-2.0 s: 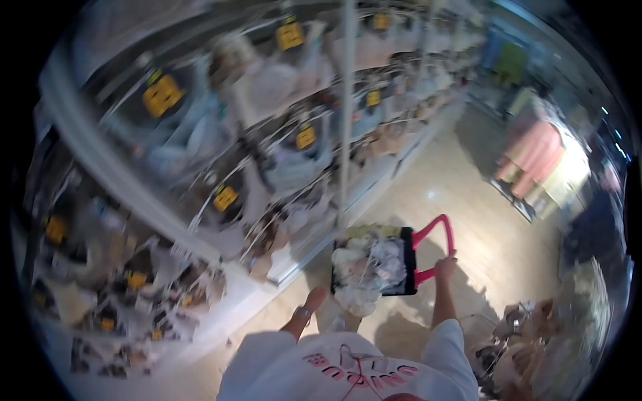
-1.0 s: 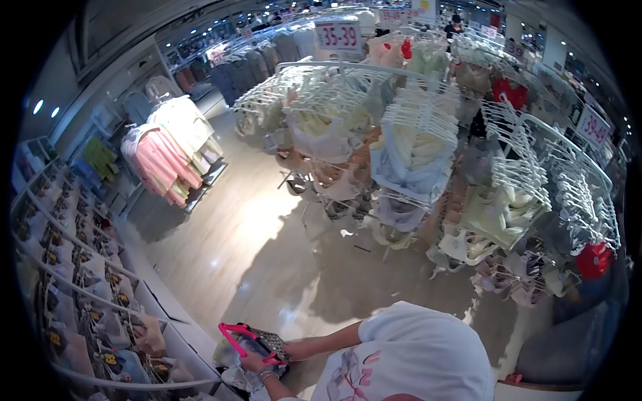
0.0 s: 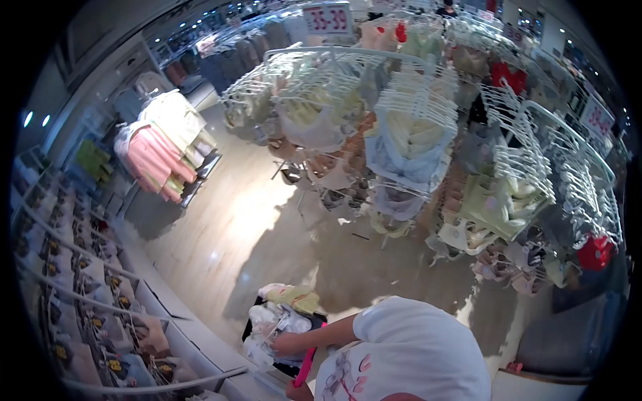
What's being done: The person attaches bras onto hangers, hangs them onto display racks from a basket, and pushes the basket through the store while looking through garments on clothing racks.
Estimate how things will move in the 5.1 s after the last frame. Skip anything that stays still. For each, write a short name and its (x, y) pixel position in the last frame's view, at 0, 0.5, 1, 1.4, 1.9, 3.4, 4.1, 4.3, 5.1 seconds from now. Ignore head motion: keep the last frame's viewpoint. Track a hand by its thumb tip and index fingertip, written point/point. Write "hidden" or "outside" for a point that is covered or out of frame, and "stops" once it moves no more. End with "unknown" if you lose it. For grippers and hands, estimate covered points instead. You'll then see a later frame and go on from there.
black shopping basket with pink handle, full of bras: (282, 331) (287, 337) (273, 344) (268, 343) (271, 340) (247, 338) (234, 322) (231, 315) (210, 277)
left hand: (299, 372)/(294, 372) (290, 385)/(286, 385) (289, 391)/(285, 390) (286, 387)/(281, 386) (287, 384)/(285, 386) (273, 358)/(274, 361) (255, 343)/(254, 343) (251, 336)/(250, 337) (230, 289)/(228, 288)
right hand: (279, 358)/(280, 351) (307, 378)/(305, 372) (298, 377)/(297, 371) (301, 378)/(300, 372) (307, 382)/(305, 376) (269, 392)/(248, 388) (270, 334)/(267, 329) (260, 328)/(259, 325) (209, 291)/(202, 286)

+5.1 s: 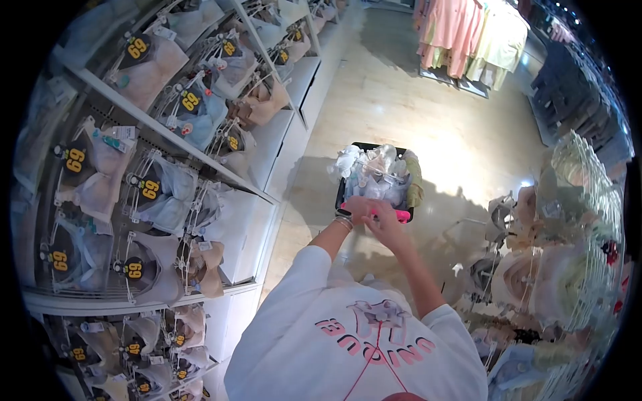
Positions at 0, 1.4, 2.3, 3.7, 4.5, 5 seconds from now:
black shopping basket with pink handle, full of bras: (377, 180) (346, 112) (352, 78) (332, 70) (333, 67) (330, 60)
left hand: (372, 213)/(371, 209) (374, 127)/(371, 127) (358, 89)/(356, 89) (241, 83)/(240, 85) (243, 84)/(244, 85) (245, 78)/(244, 80)
right hand: (365, 219)/(368, 204) (378, 118)/(381, 125) (357, 83)/(363, 88) (348, 57)/(355, 62) (346, 55)/(352, 59) (295, 64)/(294, 67)

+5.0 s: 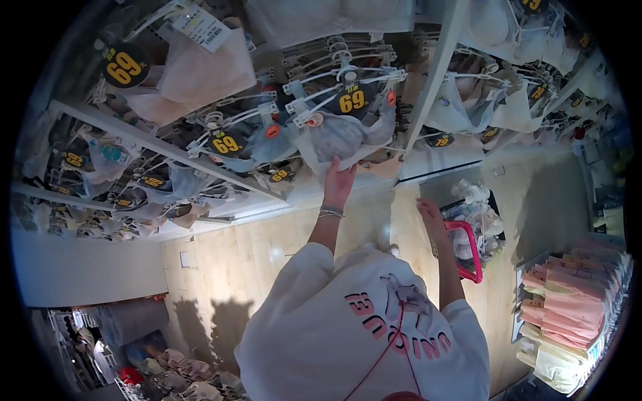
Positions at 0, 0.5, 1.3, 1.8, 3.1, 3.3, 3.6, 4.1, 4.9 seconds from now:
left hand: (336, 157)/(339, 151) (322, 149)/(329, 139) (332, 152)/(338, 147) (343, 191)/(345, 191) (332, 127)/(333, 133) (338, 135)/(339, 140) (334, 139)/(337, 144) (319, 208)/(322, 210) (371, 206)/(374, 208)
right hand: (419, 206)/(419, 201) (386, 148)/(373, 145) (380, 166)/(379, 161) (493, 252)/(494, 254) (477, 265)/(475, 268) (477, 263)/(476, 265) (447, 209)/(453, 198) (378, 144)/(369, 121) (458, 211)/(478, 199)

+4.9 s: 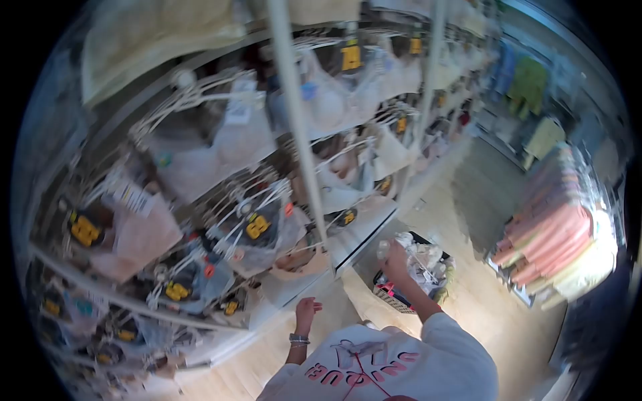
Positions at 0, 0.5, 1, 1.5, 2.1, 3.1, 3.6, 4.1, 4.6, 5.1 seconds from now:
black shopping basket with pink handle, full of bras: (413, 273) (429, 271) (430, 275) (444, 267) (466, 240) (480, 195) (502, 200) (514, 204) (517, 194) (517, 174)
left hand: (312, 298)/(316, 298) (421, 280)/(419, 274) (416, 300)/(408, 299) (423, 281)/(419, 282) (445, 238)/(442, 239) (476, 205)/(472, 205) (484, 199)/(481, 198) (489, 198)/(488, 197) (498, 190)/(496, 190) (510, 180)/(507, 182)
right hand: (381, 262)/(390, 243) (425, 294)/(429, 298) (421, 304)/(421, 309) (424, 289)/(424, 297) (451, 247)/(451, 255) (482, 213)/(480, 219) (489, 205)/(487, 211) (497, 201)/(495, 210) (504, 195)/(502, 203) (514, 185)/(514, 191)

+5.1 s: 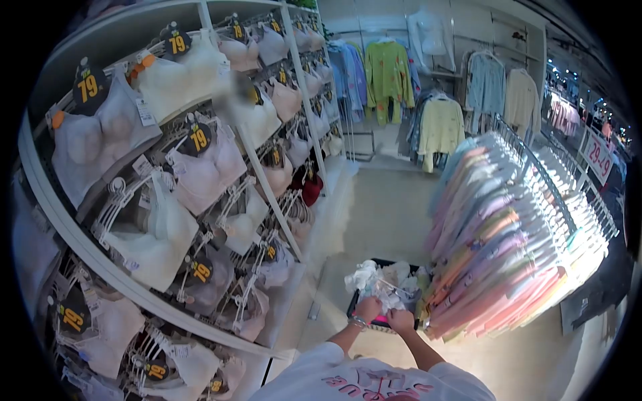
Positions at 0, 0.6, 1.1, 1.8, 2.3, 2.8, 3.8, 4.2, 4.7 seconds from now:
black shopping basket with pink handle, full of bras: (387, 293) (385, 255) (406, 228) (412, 201) (386, 179) (375, 165) (412, 150) (413, 145) (408, 140)
left hand: (380, 302)/(378, 303) (389, 269)/(386, 273) (396, 248)/(392, 251) (393, 217)/(390, 221) (390, 198)/(389, 202) (386, 184)/(384, 187) (395, 165)/(393, 166) (398, 158)/(397, 159) (402, 155)/(401, 157)
right hand: (388, 311)/(392, 316) (399, 278)/(403, 282) (403, 255)/(406, 260) (403, 222)/(407, 228) (400, 205)/(403, 209) (395, 192)/(398, 196) (399, 165)/(400, 170) (401, 163)/(402, 167) (403, 161)/(404, 166)

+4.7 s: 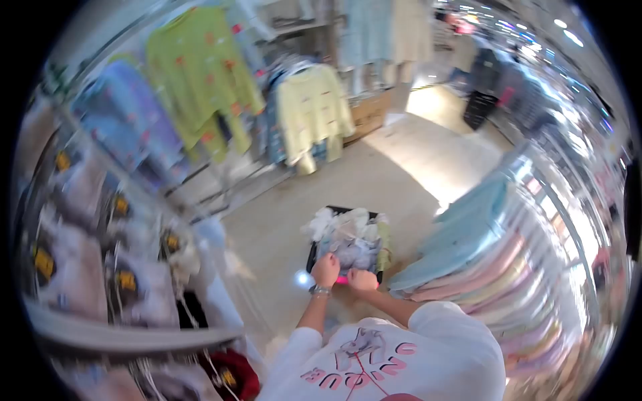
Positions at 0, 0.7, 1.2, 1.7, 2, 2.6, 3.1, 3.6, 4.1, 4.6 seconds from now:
black shopping basket with pink handle, full of bras: (347, 244) (351, 253) (346, 264) (349, 266) (355, 274) (387, 288) stops
pale gray-white pajama top: hidden (472, 259) (472, 259) (472, 259) (472, 259) (472, 259) (472, 259) (472, 259) (476, 248) (458, 254)
left hand: (335, 258)/(333, 258) (316, 244)/(316, 244) (297, 234)/(298, 232) (295, 229)/(297, 227) (296, 227)/(296, 226) (396, 263)/(396, 259) (369, 258)/(369, 257) (368, 262)/(364, 264) (392, 280)/(390, 271) (411, 257)/(405, 259)
right hand: (349, 272)/(353, 277) (313, 267)/(318, 278) (281, 273)/(295, 264) (378, 269)/(387, 271) (428, 263)/(429, 268) (408, 262)/(409, 260) (435, 272)/(444, 261) (451, 270)/(459, 261) (431, 263)/(433, 259) (426, 269)/(429, 262)

